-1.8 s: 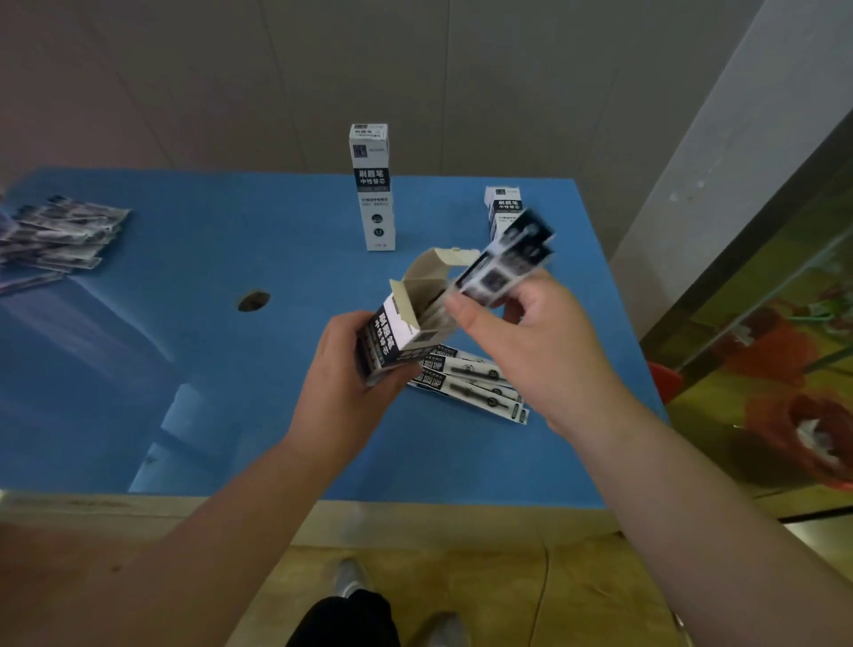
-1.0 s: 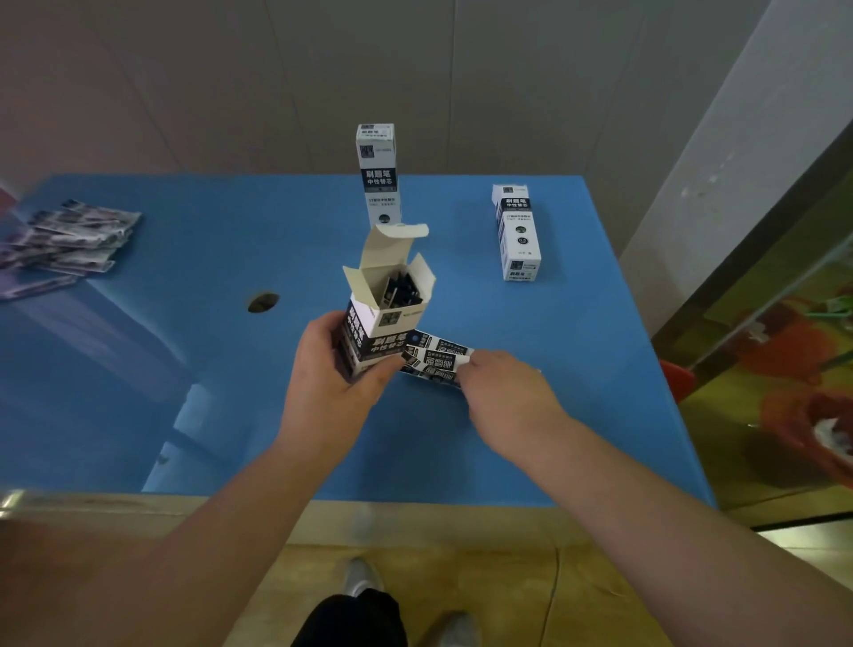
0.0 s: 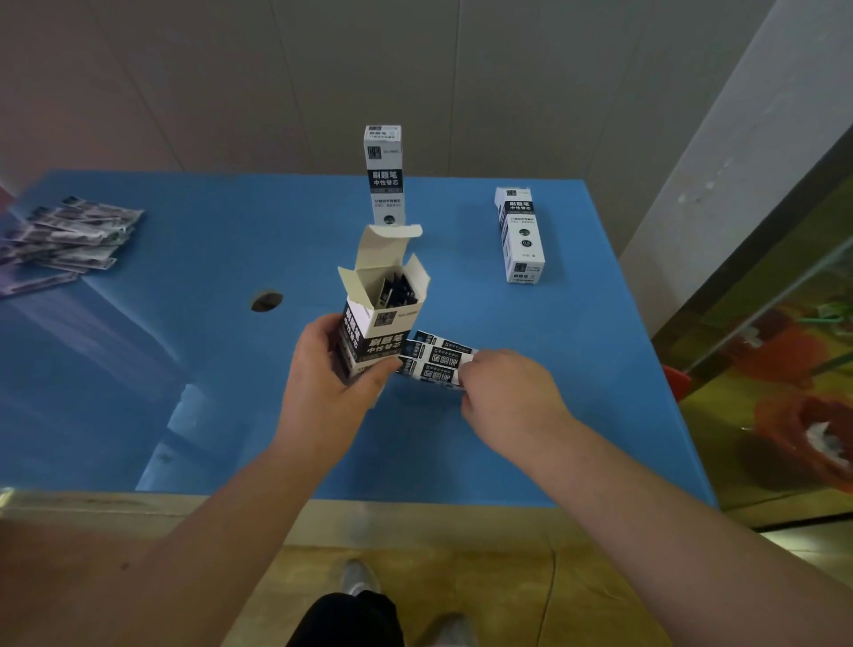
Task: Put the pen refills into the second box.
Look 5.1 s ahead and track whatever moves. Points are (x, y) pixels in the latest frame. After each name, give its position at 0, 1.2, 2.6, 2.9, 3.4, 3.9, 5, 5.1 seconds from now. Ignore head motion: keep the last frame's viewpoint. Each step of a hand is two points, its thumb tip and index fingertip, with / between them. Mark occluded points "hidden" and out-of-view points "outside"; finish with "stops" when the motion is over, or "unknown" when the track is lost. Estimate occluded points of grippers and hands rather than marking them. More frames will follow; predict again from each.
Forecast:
open white and black refill box: (376, 323) (386, 329) (381, 313) (381, 315) (371, 316) (380, 317) (399, 316) (403, 314)
small bunch of packaged pen refills: (453, 370) (529, 252) hidden hidden hidden hidden hidden hidden
small bunch of packaged pen refills: (454, 347) (454, 347) (459, 360) (470, 366) (478, 348) (505, 302) (456, 256) hidden
left hand: (392, 365)/(360, 325) (399, 366)/(373, 321) (395, 349)/(361, 311) (395, 353)/(360, 313) (386, 353)/(349, 312) (394, 354)/(360, 316) (415, 359)/(379, 320) (419, 356)/(380, 317)
right hand: (474, 386)/(475, 387) (500, 254)/(493, 262) (461, 385)/(475, 351) (468, 389)/(488, 373) (470, 363)/(491, 365) (481, 308)/(475, 304) (449, 256)/(459, 251) (455, 253)/(459, 251)

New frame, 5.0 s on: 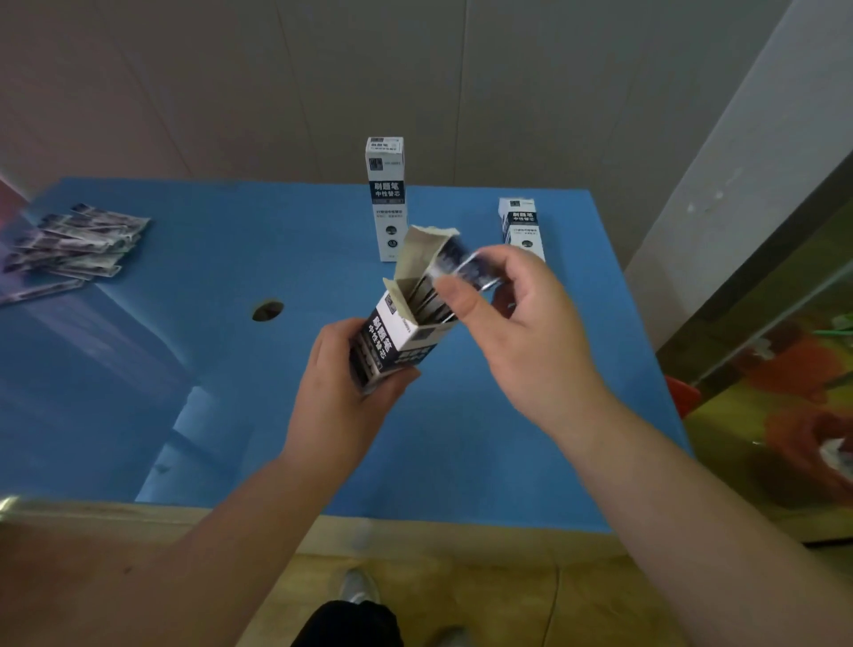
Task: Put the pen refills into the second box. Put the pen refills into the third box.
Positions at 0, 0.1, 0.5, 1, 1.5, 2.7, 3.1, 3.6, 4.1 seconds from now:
open white and black refill box: (396, 331) (400, 328) (415, 291) (467, 267) (468, 275) (452, 288) stops
left hand: (411, 374)/(376, 334) (416, 370)/(377, 331) (425, 335)/(402, 295) (467, 292)/(466, 257) (467, 317)/(453, 273) (57, 434)/(31, 357) outside outside outside
right hand: (443, 274)/(455, 268) (450, 271)/(454, 268) (445, 319)/(450, 297) (479, 279)/(473, 271) (484, 306)/(482, 291) (188, 409)/(214, 348) outside outside (21, 287)/(53, 251)

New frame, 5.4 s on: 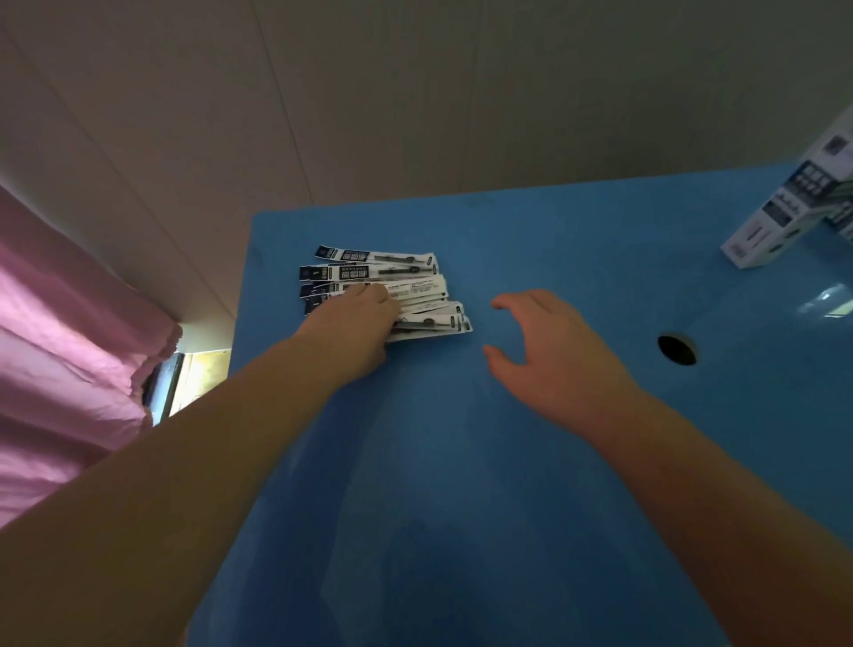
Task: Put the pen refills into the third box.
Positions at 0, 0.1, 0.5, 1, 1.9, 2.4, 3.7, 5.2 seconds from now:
thick bundle of packaged pen refills: (393, 316) (392, 317) (392, 325) (393, 321) (426, 315) (562, 347) outside outside
left hand: (376, 340)/(389, 311) (376, 337)/(388, 312) (383, 347)/(385, 330) (372, 340)/(384, 330) (473, 313)/(447, 317) (599, 368)/(583, 365) outside outside
right hand: (489, 343)/(494, 295) (487, 344)/(492, 296) (491, 358)/(495, 308) (504, 365)/(510, 313) (583, 376)/(592, 318) (762, 437)/(769, 368) outside outside

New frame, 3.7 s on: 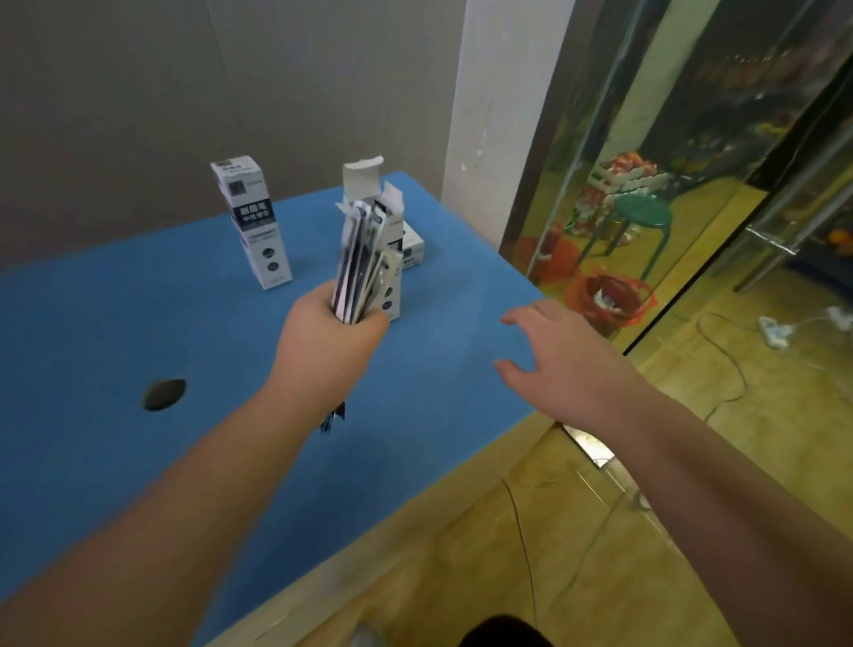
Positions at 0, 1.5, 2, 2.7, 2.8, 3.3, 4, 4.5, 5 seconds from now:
open white and black refill box: (388, 253) (388, 253) (372, 264) (339, 282) stops
thick bundle of packaged pen refills: (352, 307) (399, 350) stops
small bunch of packaged pen refills: hidden (428, 374) (424, 366) (415, 369) (413, 367) (415, 366) (419, 379) (420, 334) (445, 292)
left hand: (372, 315)/(347, 327) (399, 266)/(317, 242) (394, 262)/(358, 241) (364, 286)/(329, 262) (363, 288)/(327, 263) (364, 290)/(328, 270) stops
right hand: (497, 355)/(501, 310) (452, 352)/(429, 311) (433, 370)/(408, 342) (445, 370)/(436, 366) (440, 368)/(431, 364) (443, 363)/(435, 366) (446, 354)/(423, 359) (427, 332)/(432, 334) (426, 305)/(432, 309)

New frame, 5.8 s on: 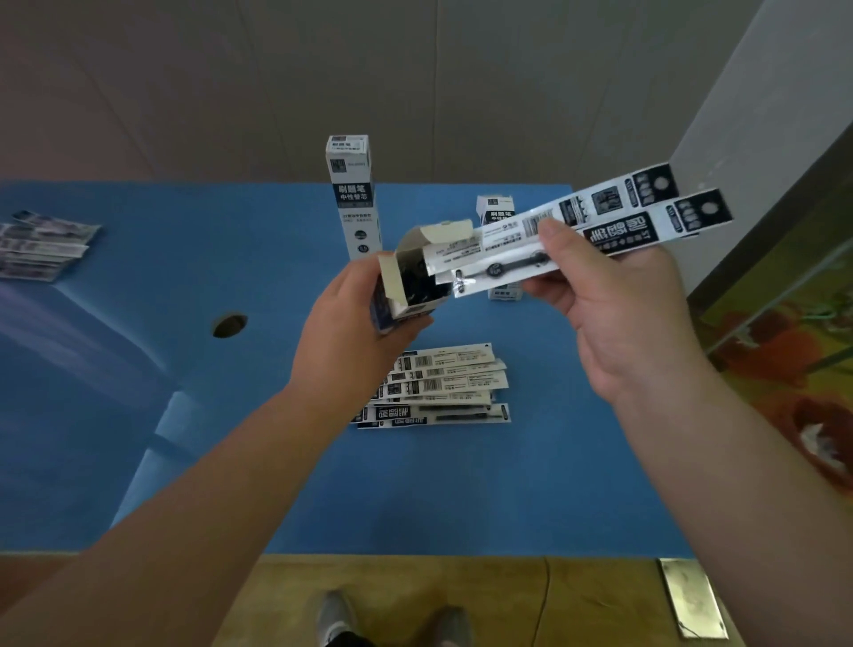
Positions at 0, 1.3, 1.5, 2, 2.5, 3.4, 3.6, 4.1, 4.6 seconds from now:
open white and black refill box: (405, 285) (438, 298) (436, 301) (402, 298) (371, 298) (352, 289) (357, 289) (362, 289) (364, 292)
small bunch of packaged pen refills: (573, 233) (469, 272) hidden hidden hidden hidden hidden hidden hidden
left hand: (424, 315)/(405, 261) (464, 325)/(444, 274) (462, 332)/(446, 275) (434, 325)/(406, 277) (398, 323)/(370, 278) (380, 312)/(350, 272) (384, 313)/(356, 271) (389, 311)/(360, 270) (393, 314)/(365, 276)
right hand: (545, 230)/(541, 228) (450, 275)/(456, 285) (442, 291)/(447, 305) (489, 281)/(484, 268) (432, 376)/(437, 369) (446, 382)/(437, 376) (454, 381)/(438, 375) (472, 395)/(462, 393) (483, 398)/(470, 399)

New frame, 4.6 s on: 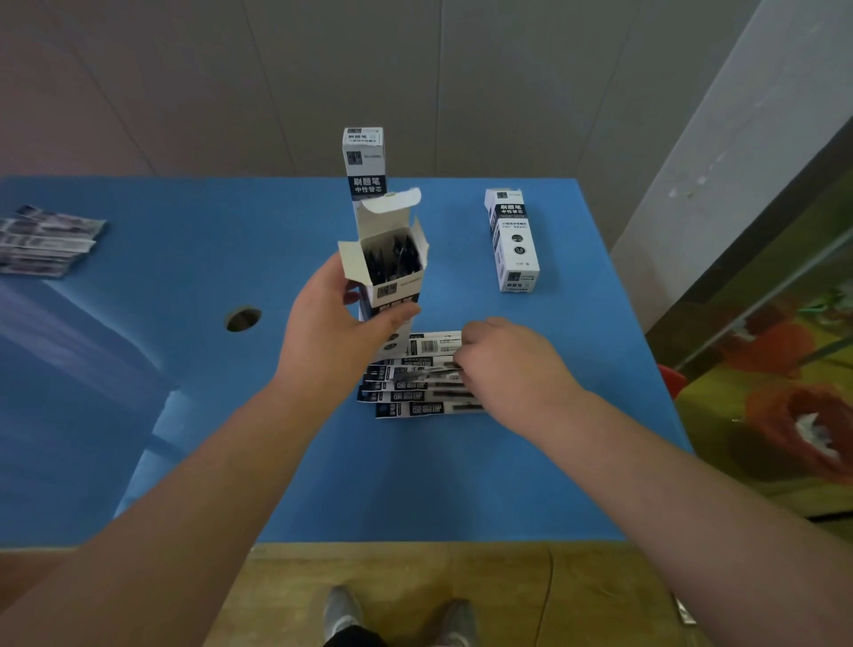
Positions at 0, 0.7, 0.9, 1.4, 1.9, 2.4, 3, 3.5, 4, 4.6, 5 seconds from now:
open white and black refill box: (389, 282) (386, 285) (387, 285) (395, 284) (411, 289) (424, 285) (439, 277) (445, 287) (411, 284) (387, 294) (374, 287)
small bunch of packaged pen refills: (446, 372) (447, 369) (446, 366) (509, 305) (568, 244) (514, 241) (468, 247) hidden hidden hidden hidden
left hand: (418, 303)/(391, 265) (416, 308)/(387, 268) (415, 309)/(388, 270) (420, 312)/(398, 271) (432, 321)/(414, 260) (444, 319)/(425, 265) (462, 306)/(444, 263) (467, 316)/(454, 263) (430, 317)/(411, 268) (414, 322)/(389, 281) (403, 316)/(377, 276)
right hand: (500, 387)/(488, 389) (486, 372)/(476, 381) (453, 367)/(468, 372) (484, 294)/(487, 307) (533, 230)/(532, 249) (476, 233)/(481, 258) (450, 254)/(459, 263) (450, 275)/(451, 294) (458, 366)/(457, 346) (454, 375)/(449, 370) (464, 368)/(453, 376)

